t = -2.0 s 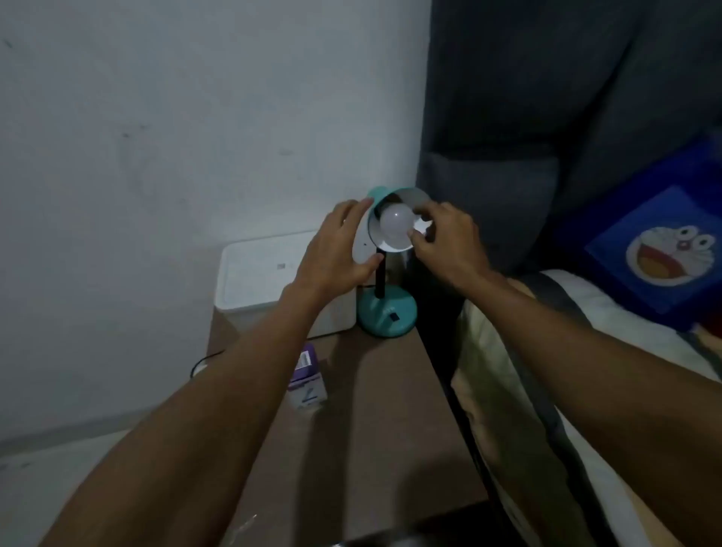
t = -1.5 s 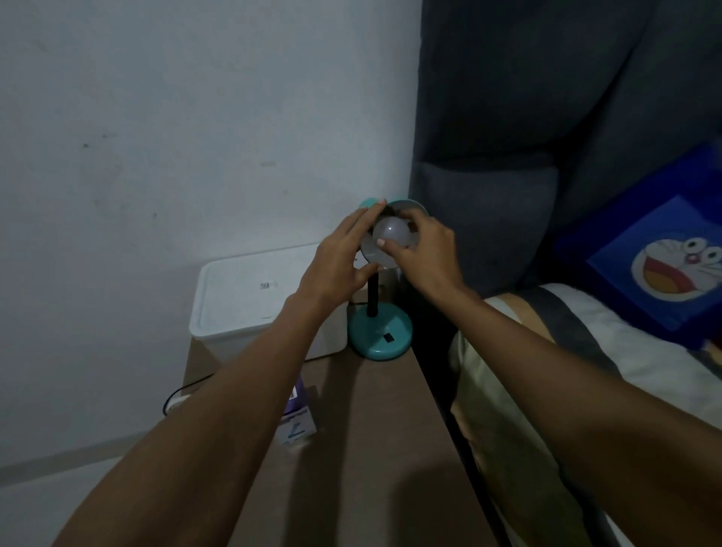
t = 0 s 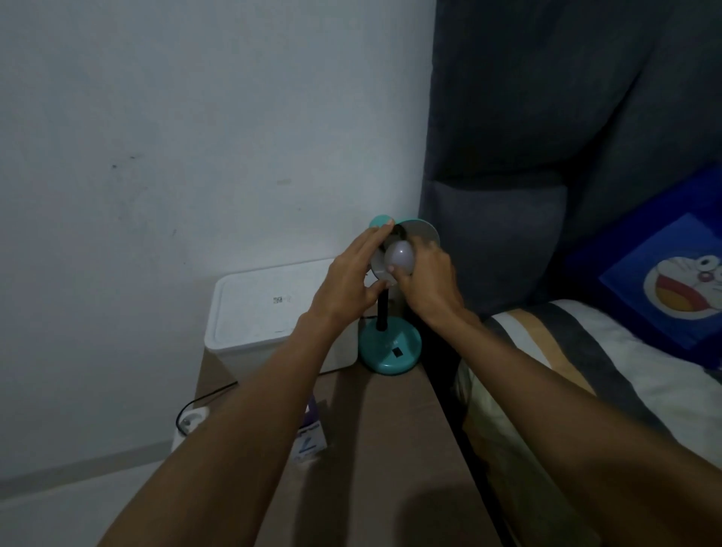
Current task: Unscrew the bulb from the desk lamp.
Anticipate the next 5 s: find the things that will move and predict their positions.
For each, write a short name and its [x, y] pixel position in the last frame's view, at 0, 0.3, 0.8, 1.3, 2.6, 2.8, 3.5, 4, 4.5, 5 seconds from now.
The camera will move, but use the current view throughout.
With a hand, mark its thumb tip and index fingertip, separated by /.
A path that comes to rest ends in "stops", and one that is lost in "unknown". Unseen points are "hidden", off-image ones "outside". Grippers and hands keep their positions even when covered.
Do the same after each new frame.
small white light bulb: [399, 256] [402, 257] [400, 257] [402, 255] [404, 255] [405, 254] [403, 253] [406, 254] [420, 275] [362, 396]
purple and white bulb carton: [309, 430] [309, 430] [309, 430] [309, 430] [309, 430] [309, 430] [309, 430] [309, 430] [309, 430] [294, 438]
left hand: [391, 279]/[385, 225] [392, 280]/[386, 226] [390, 280]/[385, 224] [390, 281]/[385, 225] [391, 280]/[386, 225] [391, 279]/[386, 225] [390, 280]/[385, 225] [386, 281]/[383, 224] [369, 319]/[341, 260] [321, 442]/[282, 387]
right hand: [392, 266]/[404, 239] [396, 264]/[404, 236] [393, 268]/[402, 231] [393, 264]/[407, 239] [390, 262]/[405, 238] [395, 264]/[408, 235] [397, 261]/[405, 236] [394, 264]/[399, 233] [407, 289]/[423, 257] [356, 396]/[367, 379]

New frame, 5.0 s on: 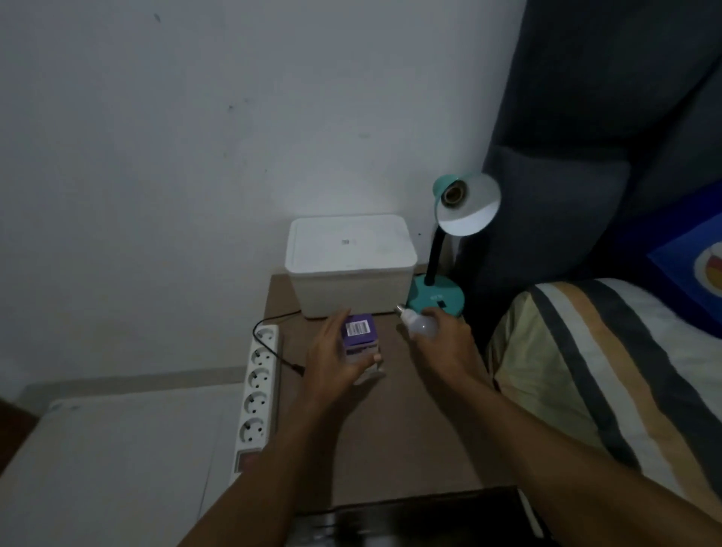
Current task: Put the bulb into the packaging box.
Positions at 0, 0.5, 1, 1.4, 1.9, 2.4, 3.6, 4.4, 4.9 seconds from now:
small white light bulb: [419, 323] [409, 339] hidden hidden hidden hidden hidden hidden hidden
larger white light bulb: hidden hidden hidden hidden [364, 335] [364, 335] [395, 323] [400, 358] [400, 361]
left hand: [380, 355]/[349, 310] [366, 356]/[342, 313] [367, 356]/[346, 313] [366, 358]/[346, 315] [363, 357]/[342, 309] [363, 360]/[340, 305] [364, 358]/[338, 300] [366, 358]/[341, 304] [363, 356]/[359, 316]
right hand: [414, 323]/[422, 312] [396, 332]/[407, 331] [366, 341]/[353, 327] [364, 337]/[356, 329] [367, 289]/[377, 285] [358, 338]/[363, 329] [394, 281]/[381, 289] [370, 330]/[374, 326] [386, 331]/[390, 329]

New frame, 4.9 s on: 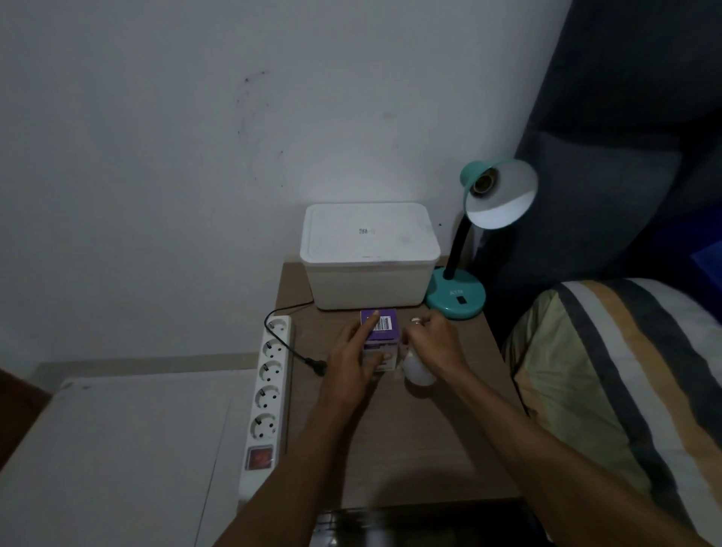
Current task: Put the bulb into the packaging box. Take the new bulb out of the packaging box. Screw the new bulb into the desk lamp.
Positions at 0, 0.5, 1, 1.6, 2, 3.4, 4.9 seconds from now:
larger white light bulb: [420, 360] [450, 322] [503, 278] [514, 199] [506, 196] stops
purple and white bulb carton: [380, 337] [373, 307] [384, 309] [399, 311] stops
left hand: [379, 352]/[377, 311] [371, 323]/[366, 285] [425, 296]/[398, 239] [497, 230]/[504, 155] [486, 228]/[500, 158] [482, 226]/[497, 160] [481, 226]/[497, 160]
right hand: [406, 327]/[410, 326] [447, 292]/[443, 281] [497, 263]/[501, 254] [500, 213]/[521, 183] [496, 209]/[510, 176] [493, 195]/[518, 177] [497, 192]/[524, 179]

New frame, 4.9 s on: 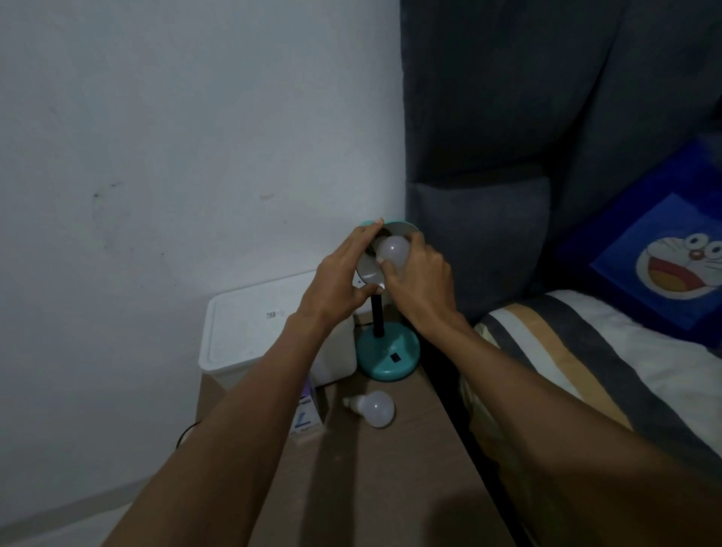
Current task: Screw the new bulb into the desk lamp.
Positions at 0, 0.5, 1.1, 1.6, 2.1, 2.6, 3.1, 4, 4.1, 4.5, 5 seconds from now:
left hand: [381, 289]/[376, 223] [381, 289]/[374, 224] [381, 290]/[376, 223] [382, 289]/[377, 222] [381, 287]/[376, 222] [382, 287]/[377, 224] [382, 287]/[376, 223] [380, 286]/[376, 222] [380, 287]/[376, 222] [378, 289]/[375, 223] [337, 290]/[299, 231]
right hand: [383, 255]/[408, 235] [388, 239]/[403, 261] [388, 242]/[407, 241] [387, 242]/[403, 236] [385, 245]/[401, 235] [374, 259]/[398, 238] [375, 257]/[400, 240] [371, 258]/[391, 232] [370, 252]/[396, 236] [372, 255]/[397, 236] [342, 262]/[344, 257]

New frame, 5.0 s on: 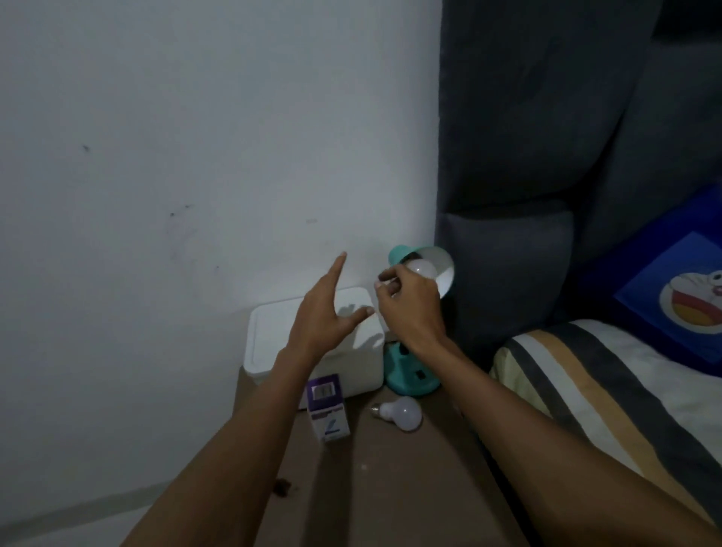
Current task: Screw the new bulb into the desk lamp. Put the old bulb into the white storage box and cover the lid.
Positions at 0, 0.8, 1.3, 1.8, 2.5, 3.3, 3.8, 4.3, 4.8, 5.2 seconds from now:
small white light bulb: [400, 413] [400, 413] [400, 413] [400, 413] [400, 413] [392, 416] [372, 372] [319, 342] hidden hidden
white storage box lid: [312, 328] [308, 324] [292, 335] [336, 517] outside stops
left hand: [374, 306]/[342, 252] [300, 364]/[265, 325] [285, 391]/[236, 335] outside/[257, 519] outside [292, 375]/[232, 347] [298, 357]/[254, 335] [300, 360]/[262, 327] [300, 359]/[249, 329] [306, 453]/[246, 424]
right hand: [381, 281]/[382, 276] [326, 355]/[356, 316] [324, 359]/[356, 320] outside/[411, 476] outside/[438, 525] [390, 435]/[400, 399] [370, 387]/[383, 358] [320, 347]/[323, 320] [318, 348]/[325, 324] [380, 411]/[379, 389]

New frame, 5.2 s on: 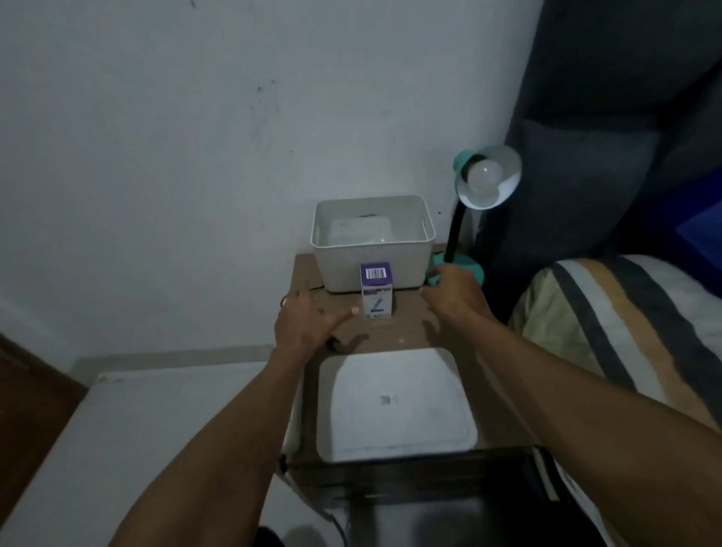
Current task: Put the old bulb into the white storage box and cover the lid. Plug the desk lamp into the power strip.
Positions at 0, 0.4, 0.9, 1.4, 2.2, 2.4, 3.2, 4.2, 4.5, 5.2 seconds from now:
white storage box lid: [394, 401] [394, 403] [394, 390] [374, 283] [369, 218] [369, 216] [371, 217] [363, 221] stops
black lamp plug with cord: [334, 344] [334, 344] [334, 344] [334, 344] [334, 344] [334, 344] [334, 344] [318, 335] [301, 303] [285, 317]
left hand: [364, 308]/[311, 285] [380, 409]/[329, 383] [390, 406]/[332, 377] [364, 302]/[315, 297] [356, 227]/[320, 225] [356, 227]/[325, 229] [357, 226]/[326, 233] [318, 368]/[282, 333] [317, 368]/[283, 328] [319, 364]/[284, 327]
right hand: [428, 289]/[429, 274] [445, 395]/[448, 375] [444, 393]/[454, 364] [429, 285]/[443, 258] [405, 216]/[421, 206] [404, 215]/[420, 206] [409, 216]/[422, 209] [321, 342]/[319, 338] [291, 313]/[288, 307] [280, 325]/[280, 320]

